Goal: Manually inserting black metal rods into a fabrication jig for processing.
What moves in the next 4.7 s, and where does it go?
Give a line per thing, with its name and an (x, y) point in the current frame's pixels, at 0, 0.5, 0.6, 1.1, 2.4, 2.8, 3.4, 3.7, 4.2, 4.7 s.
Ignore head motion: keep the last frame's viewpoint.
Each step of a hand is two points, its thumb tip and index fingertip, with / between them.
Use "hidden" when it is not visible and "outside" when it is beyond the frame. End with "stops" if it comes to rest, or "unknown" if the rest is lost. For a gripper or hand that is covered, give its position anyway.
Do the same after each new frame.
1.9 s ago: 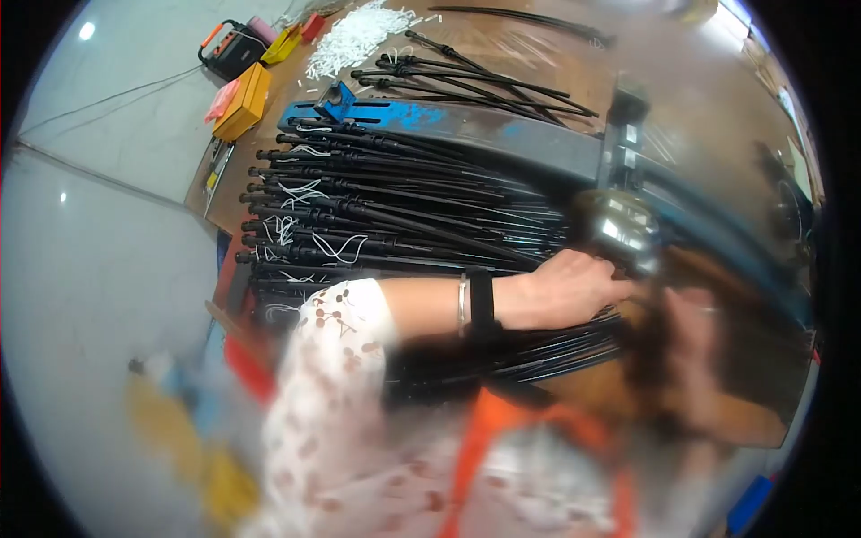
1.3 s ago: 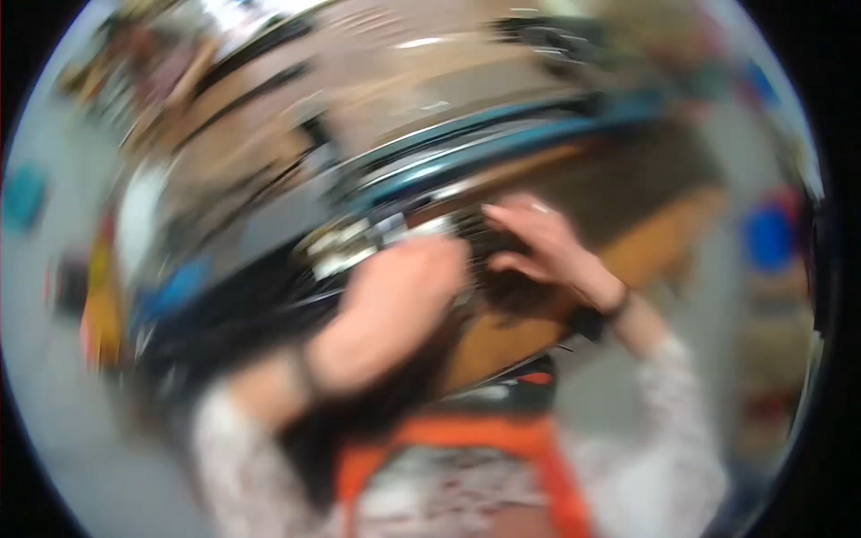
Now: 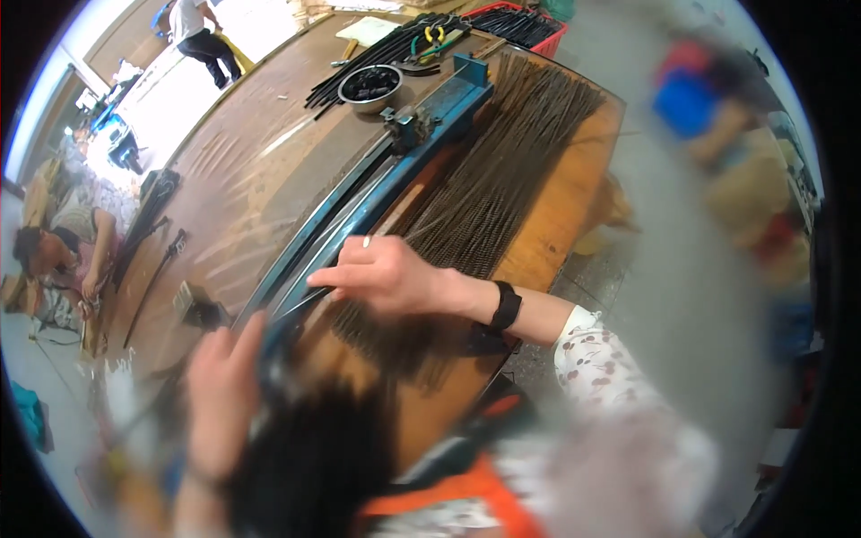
black metal rod: (222, 352) (139, 398) (146, 389) (187, 439) (235, 361) (219, 400) (213, 407) (184, 364) (172, 310) (172, 310)
black metal rod: hidden hidden hidden hidden hidden hidden hidden hidden (268, 465) (303, 445)
long coil spring: (383, 249) (211, 260) (171, 209) (125, 295) hidden hidden hidden hidden hidden hidden
left hand: (231, 356)/(244, 320) (131, 404)/(122, 395) (128, 408)/(118, 397) (154, 469)/(146, 462) (226, 362)/(212, 357) (217, 357)/(216, 361) (213, 359)/(209, 361) (188, 380)/(186, 378) (292, 446)/(282, 448) (345, 417)/(340, 404)
right hand: (342, 286)/(318, 263) (332, 252)/(321, 245) (288, 280)/(281, 273) (217, 361)/(218, 355) (371, 168)/(364, 164) (341, 304)/(317, 289) (333, 340)/(311, 317) (350, 318)/(345, 305) (346, 347)/(351, 339) (379, 380)/(367, 365)

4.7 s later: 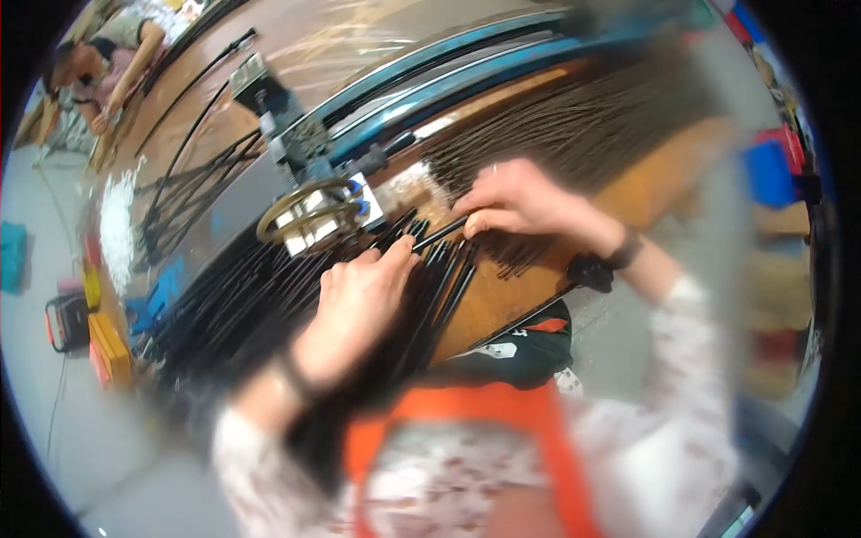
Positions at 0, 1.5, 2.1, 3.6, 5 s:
black metal rod: (343, 285) (401, 101) (283, 127) (118, 296) (179, 242)
long coil spring: (538, 182) (601, 102) (559, 88) (173, 44) hidden
left hand: (410, 263)/(407, 246) (419, 129)/(457, 91) (311, 134)/(351, 95) (127, 293)/(117, 281) (266, 165)/(260, 163)
right hand: (469, 232)/(460, 211) (596, 75)/(610, 54) (506, 109)/(504, 55) (253, 157)/(253, 152) (537, 45)/(519, 25)

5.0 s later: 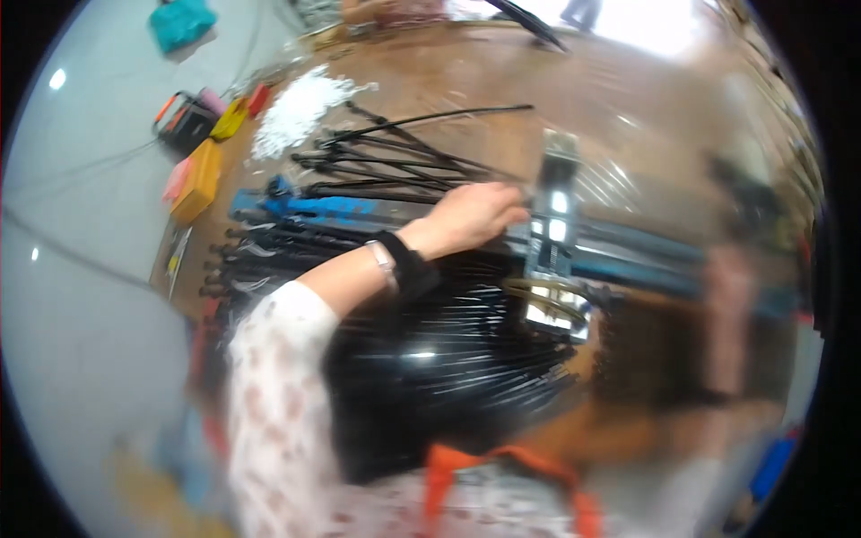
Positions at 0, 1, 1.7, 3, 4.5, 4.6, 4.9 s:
black metal rod: (404, 199) (479, 193) (464, 175) hidden hidden hidden hidden
black metal rod: hidden hidden (461, 315) (513, 356) (590, 234) (590, 235) (572, 258)
long coil spring: hidden hidden hidden (647, 373) (702, 329) (701, 327) (691, 338)
left hand: (523, 217)/(513, 209) (485, 192)/(484, 190) (490, 342)/(490, 328) (540, 370)/(546, 357) (584, 252)/(626, 237) (584, 257)/(626, 243) (571, 267)/(614, 258)
right hand: (711, 273)/(712, 254) (645, 312)/(668, 310) (621, 341)/(632, 331) (590, 374)/(599, 363) (694, 337)/(702, 317) (685, 333)/(696, 312) (661, 313)/(685, 287)

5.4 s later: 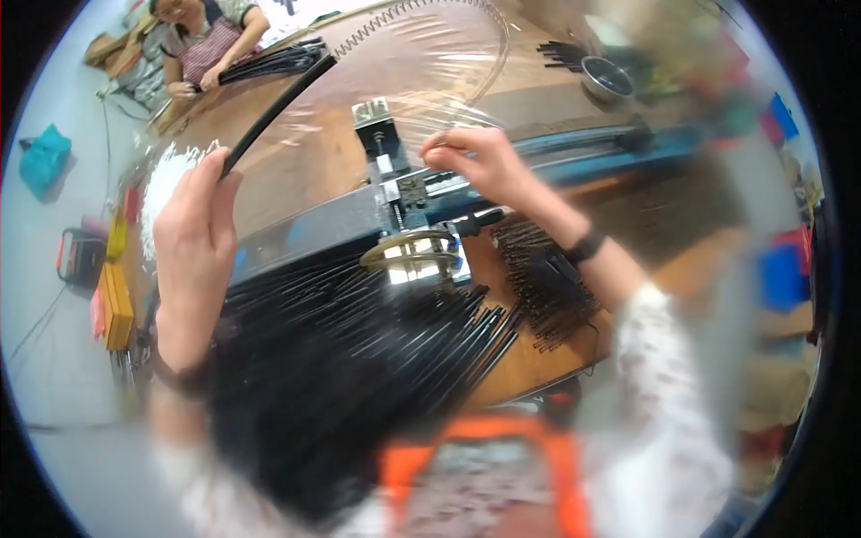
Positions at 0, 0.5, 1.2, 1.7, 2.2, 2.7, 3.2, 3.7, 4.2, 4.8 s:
black metal rod: (215, 179) (205, 249) (263, 211) (266, 225) (261, 235) (285, 221) (252, 189) (265, 188) stops
black metal rod: hidden hidden hidden hidden hidden hidden hidden (313, 321) (399, 312) (449, 197)
long coil spring: (464, 3) (344, 51) hidden hidden hidden hidden hidden hidden hidden hidden
long coil spring: hidden hidden hidden hidden hidden hidden hidden hidden (572, 253) (600, 195)
left hand: (226, 179)/(221, 156) (209, 251)/(204, 231) (361, 184)/(356, 179) (373, 178)/(367, 187) (354, 195)/(347, 198) (345, 194)/(336, 200) (301, 179)/(294, 177) (343, 329)/(344, 314) (435, 316)/(447, 288) (450, 210)/(479, 193)
right hand: (435, 157)/(430, 155) (370, 178)/(373, 175) (594, 131)/(592, 128) (588, 132)/(589, 129) (547, 181)/(534, 163) (483, 233)/(476, 216) (511, 236)/(505, 222) (508, 230)/(511, 223) (515, 280)/(509, 266) (578, 217)/(588, 177)

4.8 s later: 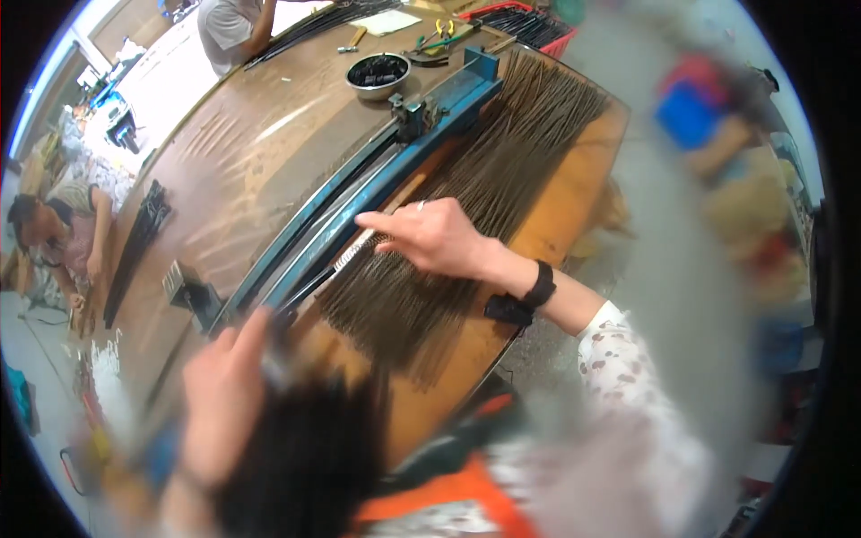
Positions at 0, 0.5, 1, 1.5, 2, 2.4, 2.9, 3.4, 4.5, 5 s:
black metal rod: (242, 339) (253, 308) (223, 317) (178, 365) (110, 393) (143, 456) (172, 410) (167, 407) (177, 398) (163, 375)
long coil spring: (390, 222) (436, 173) (405, 180) (318, 231) (136, 172) (107, 277) hidden hidden hidden hidden
left hand: (251, 347)/(264, 317) (274, 313)/(291, 275) (247, 314)/(256, 299) (204, 364)/(208, 335) (110, 399)/(100, 390) (141, 462)/(133, 455) (178, 406)/(172, 395) (213, 336)/(207, 340) (208, 345)/(206, 349) (186, 358)/(182, 359)
right hand: (383, 256)/(364, 217) (369, 256)/(363, 231) (388, 208)/(387, 159) (322, 263)/(292, 242) (236, 278)/(230, 273) (196, 344)/(197, 337) (329, 178)/(324, 182) (367, 153)/(368, 149) (315, 315)/(295, 307) (371, 349)/(344, 315)

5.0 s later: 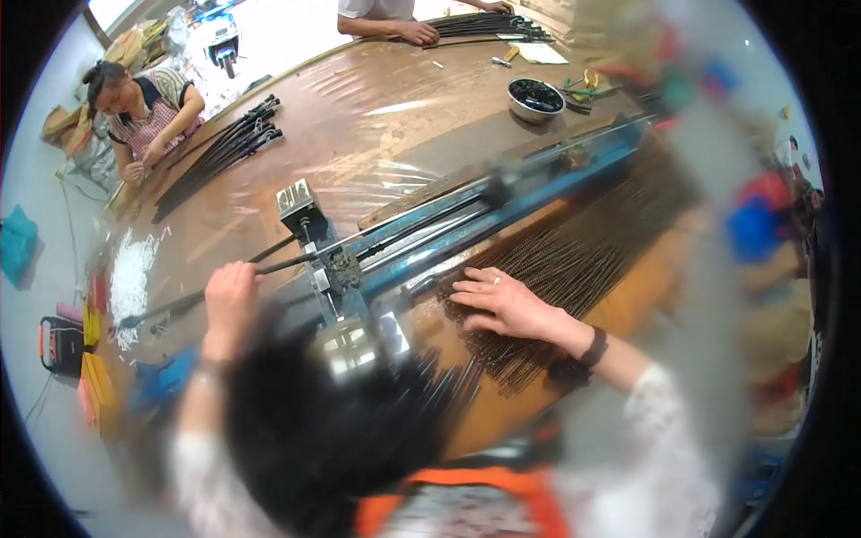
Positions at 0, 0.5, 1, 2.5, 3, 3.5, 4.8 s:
black metal rod: hidden hidden (292, 413) (337, 288) (310, 300) (292, 338) (324, 397)
long coil spring: hidden hidden hidden (528, 227) (508, 252) (506, 261) (507, 286)
left hand: (263, 277)/(258, 276) (275, 330)/(264, 325) (317, 400)/(311, 395) (366, 295)/(387, 255) (333, 309)/(355, 283) (308, 346)/(331, 318) (345, 397)/(361, 370)
right hand: (468, 336)/(453, 296) (464, 280)/(468, 273) (463, 305)/(466, 297) (504, 260)/(503, 205) (479, 273)/(467, 243) (463, 291)/(462, 286) (467, 325)/(456, 298)

